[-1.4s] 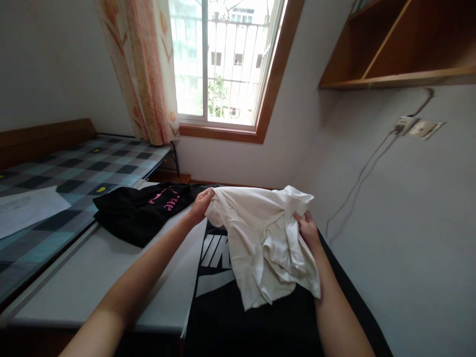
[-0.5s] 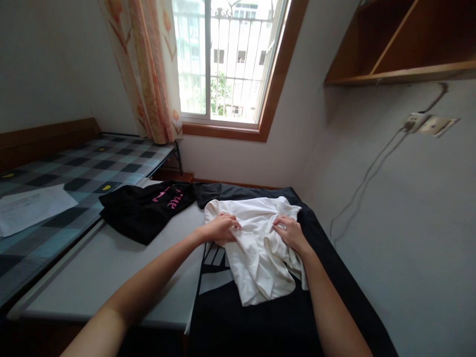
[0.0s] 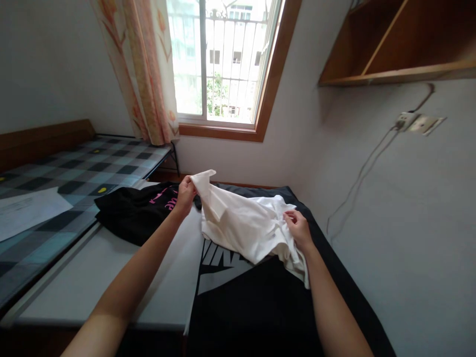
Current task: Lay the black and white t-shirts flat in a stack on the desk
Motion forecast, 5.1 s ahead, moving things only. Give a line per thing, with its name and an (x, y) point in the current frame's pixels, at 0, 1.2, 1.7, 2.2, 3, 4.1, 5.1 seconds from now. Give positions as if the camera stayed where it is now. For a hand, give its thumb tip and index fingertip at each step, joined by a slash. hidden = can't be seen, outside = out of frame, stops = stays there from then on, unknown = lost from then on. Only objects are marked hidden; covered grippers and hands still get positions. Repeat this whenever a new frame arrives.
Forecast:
white t-shirt: (249, 224) (254, 223) (262, 229) (249, 232) (231, 235) (306, 186) (251, 261)
left hand: (199, 179)/(197, 181) (230, 224)/(233, 223) (219, 198)/(224, 196) unknown
right hand: (283, 213)/(284, 214) (286, 214)/(280, 211) (302, 210)/(296, 202) (310, 190)/(304, 172) (262, 205)/(266, 199) (408, 113)/(450, 101) (291, 233)/(295, 230)

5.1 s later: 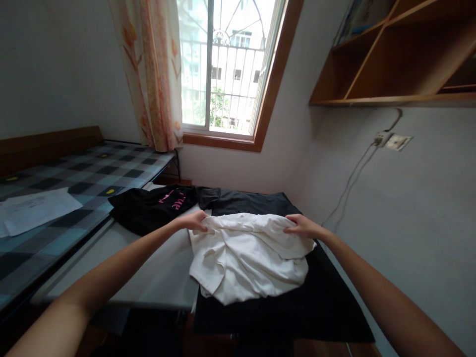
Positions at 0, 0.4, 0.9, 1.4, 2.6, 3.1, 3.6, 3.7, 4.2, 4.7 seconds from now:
white t-shirt: (249, 254) (252, 234) (242, 252) (252, 244) (293, 201) (254, 252) (252, 253) (253, 252) (253, 250) (254, 235)
left hand: (209, 231)/(209, 227) (204, 194)/(199, 195) (209, 236)/(207, 225) (207, 220)/(207, 218) (198, 114)/(200, 113) (216, 200)/(214, 194) (223, 200)/(218, 201) (220, 194)/(218, 198) (211, 196)/(215, 193) (213, 179)/(219, 178)
right hand: (283, 230)/(286, 229) (308, 202)/(313, 205) (298, 266)/(286, 249) (297, 238)/(297, 237) (376, 159)/(361, 159) (294, 209)/(293, 207) (279, 214)/(283, 216) (283, 210)/(288, 214) (281, 204)/(287, 207) (295, 177)/(295, 177)

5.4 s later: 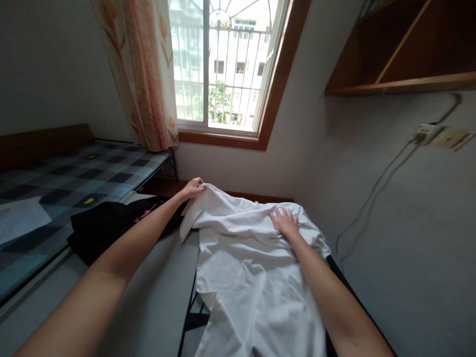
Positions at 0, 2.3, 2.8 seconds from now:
white t-shirt: (257, 270) (257, 277) (257, 286)
left hand: (206, 190)/(202, 188) (215, 248)/(221, 240) (209, 257)/(216, 254)
right hand: (270, 213)/(275, 207) (320, 240)/(324, 246) (321, 285)/(332, 294)

